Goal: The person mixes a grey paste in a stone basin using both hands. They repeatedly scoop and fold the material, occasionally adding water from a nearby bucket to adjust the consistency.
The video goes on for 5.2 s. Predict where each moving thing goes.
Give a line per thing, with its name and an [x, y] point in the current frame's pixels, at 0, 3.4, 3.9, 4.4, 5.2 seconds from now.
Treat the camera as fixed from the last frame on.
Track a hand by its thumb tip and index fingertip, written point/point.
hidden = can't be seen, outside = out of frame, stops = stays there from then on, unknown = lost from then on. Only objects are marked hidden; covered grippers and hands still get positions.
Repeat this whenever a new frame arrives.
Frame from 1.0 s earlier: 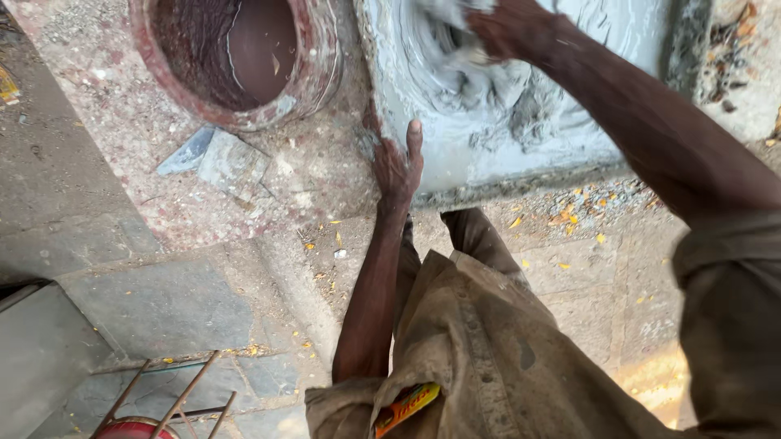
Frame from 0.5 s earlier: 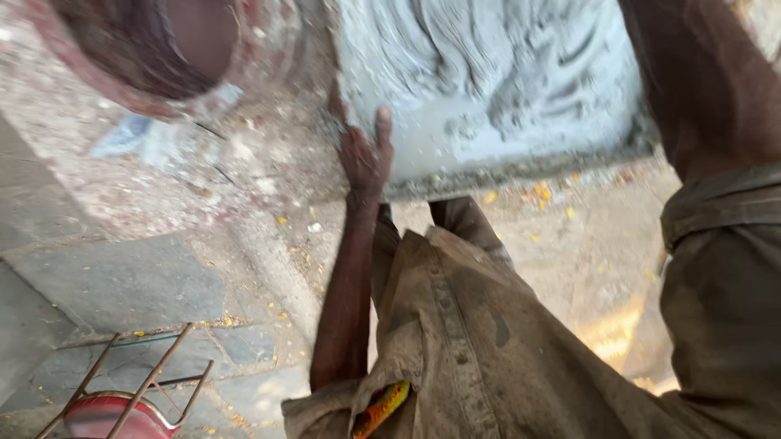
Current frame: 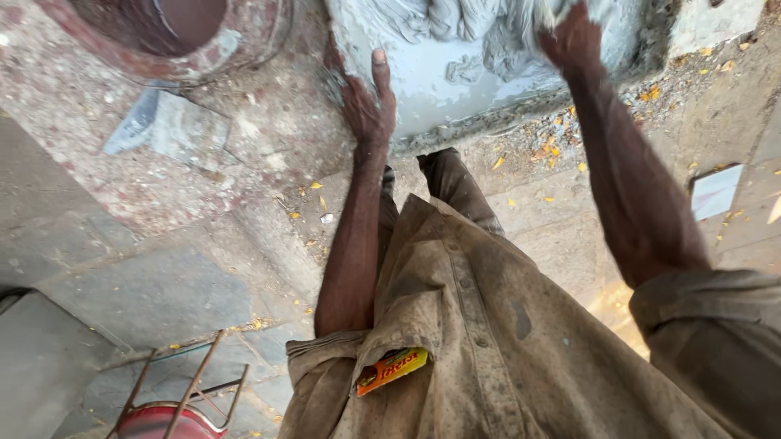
paste-covered mixing scraper: [545, 18] [468, 74] [528, 40] [428, 93] hidden
right hand: [520, 21]/outside [449, 73]/[435, 60] [533, 30]/[516, 6] [415, 94]/[393, 73] unknown

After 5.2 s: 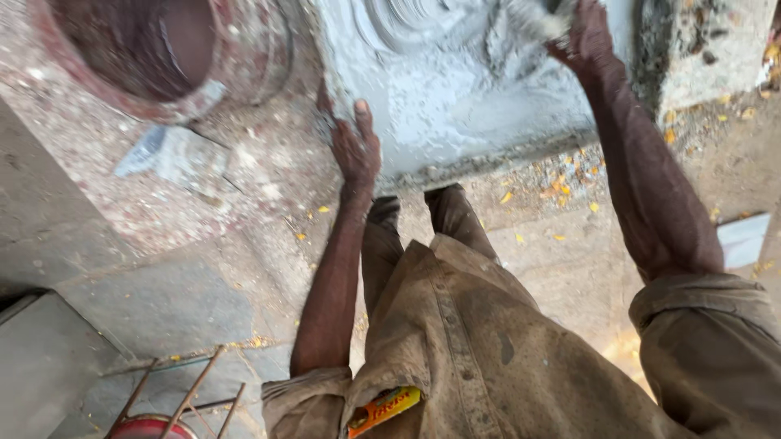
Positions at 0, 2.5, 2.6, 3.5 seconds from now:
paste-covered mixing scraper: hidden outside outside [554, 44]
left hand: [364, 111]/[353, 89] [379, 105]/[342, 99] [378, 108]/[336, 97] [373, 97]/[337, 96]

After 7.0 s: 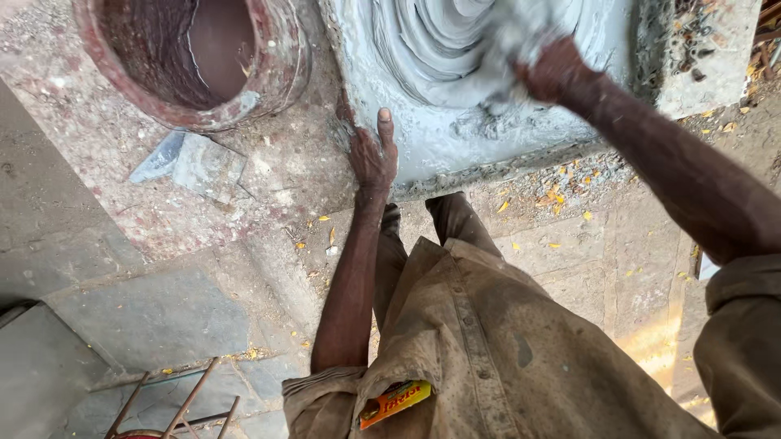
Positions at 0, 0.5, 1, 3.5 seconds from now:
paste-covered mixing scraper: [510, 57] [527, 68] [541, 77] [519, 84]

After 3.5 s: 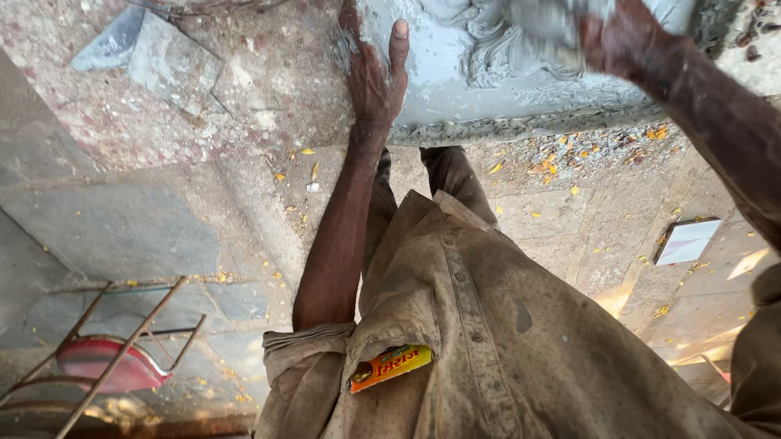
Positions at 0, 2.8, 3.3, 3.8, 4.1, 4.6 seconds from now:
paste-covered mixing scraper: [558, 27] outside outside outside [601, 15] outside
left hand: [403, 33]/[355, 9] [390, 29]/[345, 4] [394, 35]/outside [393, 36]/[348, 10] [396, 28]/[348, 12] [384, 52]/[338, 23]
right hand: [562, 8]/outside outside unknown

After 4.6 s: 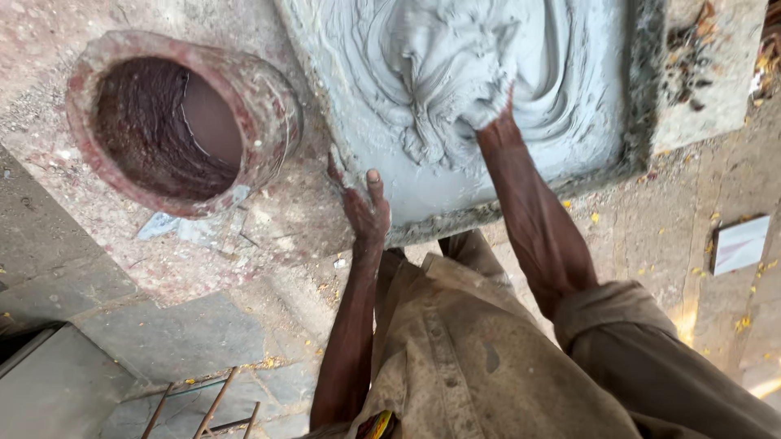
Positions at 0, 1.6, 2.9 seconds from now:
paste-covered mixing scraper: [482, 105] hidden [552, 29]

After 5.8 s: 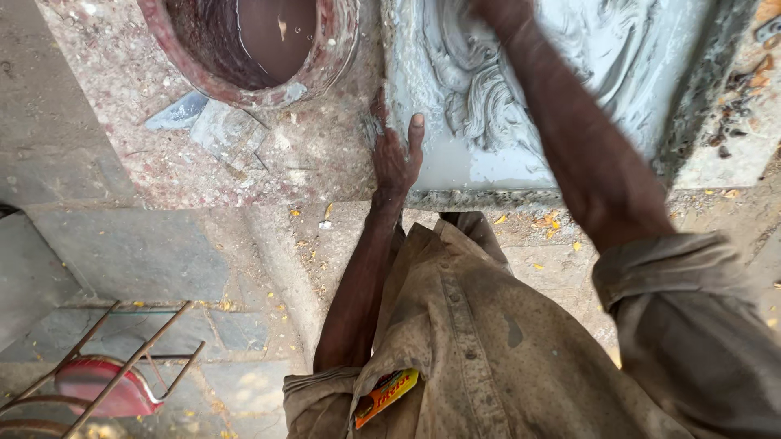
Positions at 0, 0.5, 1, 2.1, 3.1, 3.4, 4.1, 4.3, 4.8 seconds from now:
paste-covered mixing scraper: hidden [546, 81] [529, 46] [608, 91] [586, 88] [587, 93] [585, 94] [589, 99] [582, 91]
left hand: [423, 113]/[388, 102] [415, 112]/[381, 86] [414, 117]/[380, 96] [406, 112]/[370, 84] stops

